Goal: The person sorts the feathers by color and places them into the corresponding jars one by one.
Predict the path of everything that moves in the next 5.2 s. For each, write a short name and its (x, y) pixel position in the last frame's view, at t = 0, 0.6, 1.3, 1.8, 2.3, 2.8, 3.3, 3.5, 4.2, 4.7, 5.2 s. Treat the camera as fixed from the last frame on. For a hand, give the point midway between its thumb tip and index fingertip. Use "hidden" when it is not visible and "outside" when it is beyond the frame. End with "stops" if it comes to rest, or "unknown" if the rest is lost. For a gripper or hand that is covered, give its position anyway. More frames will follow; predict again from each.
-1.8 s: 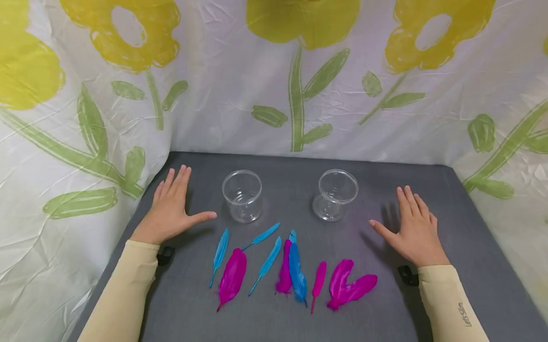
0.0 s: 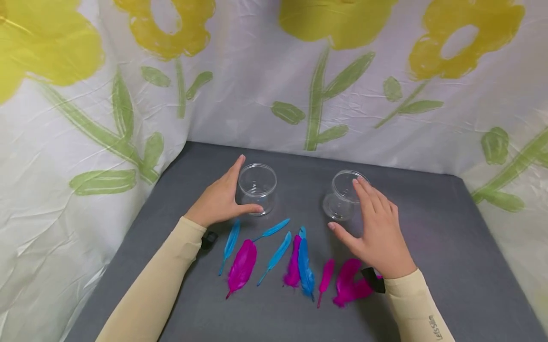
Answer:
broad magenta feather: (241, 266) (241, 266) (241, 266) (241, 266) (241, 249) (241, 249) (242, 251) (243, 251) (254, 244) (263, 210) (265, 181)
right hand: (336, 204) (250, 241) (217, 290) (224, 293) (221, 292) (223, 290) (219, 293) (219, 290) (226, 278) (252, 218) (268, 176)

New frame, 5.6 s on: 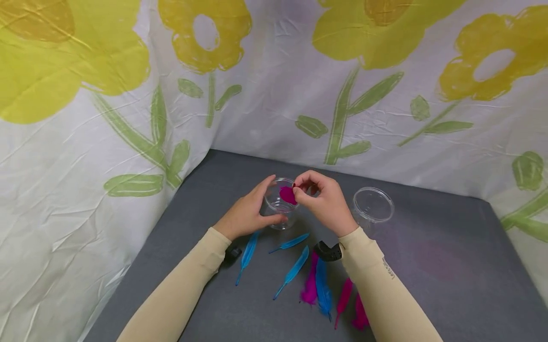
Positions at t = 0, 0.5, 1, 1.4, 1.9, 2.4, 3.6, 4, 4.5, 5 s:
broad magenta feather: (289, 195) (285, 197) (285, 207) (286, 209) (286, 209) (286, 209) (286, 209) (286, 209) (286, 209) hidden
fluffy magenta feather: (310, 282) (310, 282) (310, 282) (310, 282) (310, 282) (310, 282) (314, 290) (309, 282) (295, 242) (284, 205)
right hand: (290, 189) (286, 192) (283, 197) (294, 208) (300, 259) (303, 290) (303, 291) (299, 280) (290, 244) (275, 209)

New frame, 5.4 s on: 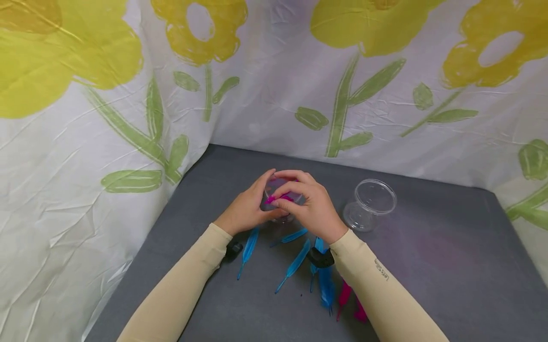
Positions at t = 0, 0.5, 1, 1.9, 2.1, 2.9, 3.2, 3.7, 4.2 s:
small narrow pink feather: (344, 296) (344, 296) (344, 296) (344, 296) (344, 296) (350, 299) (348, 304) (348, 307) (348, 310)
right hand: (269, 202) (273, 193) (279, 183) (315, 227) (327, 247) (337, 299) (335, 303) stops

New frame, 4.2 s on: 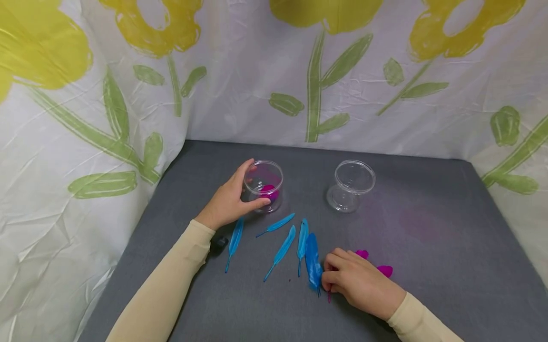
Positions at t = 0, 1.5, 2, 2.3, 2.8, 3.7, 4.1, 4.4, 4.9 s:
small narrow pink feather: (330, 292) hidden (324, 242) (314, 217) (288, 198) (267, 179) (268, 182) (269, 191) hidden
right hand: (322, 288) (323, 279) (313, 246) (299, 223) (273, 198) (260, 175) (261, 179) (262, 180) (269, 190)

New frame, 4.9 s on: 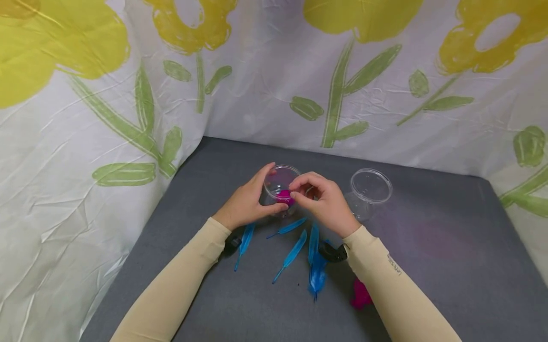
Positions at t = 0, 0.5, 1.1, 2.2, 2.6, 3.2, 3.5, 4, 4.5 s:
curved magenta feather: (359, 290) (359, 290) (359, 290) (378, 269) (372, 263) (344, 234) (321, 217) (290, 205) (288, 183)
right hand: (286, 192) (324, 237) (359, 298) (352, 301) (349, 292) (327, 260) (306, 240) (288, 211) (287, 184)

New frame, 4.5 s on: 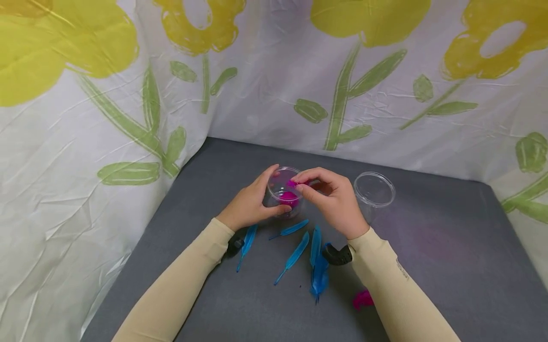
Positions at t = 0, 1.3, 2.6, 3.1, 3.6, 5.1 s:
curved magenta feather: (293, 184) (285, 178) (289, 199) stops
wide magenta feather: (363, 300) (363, 300) (363, 300) (363, 300) (382, 296) (389, 263)
right hand: (292, 186) (283, 174) (298, 195) (347, 256) (355, 294) (359, 262)

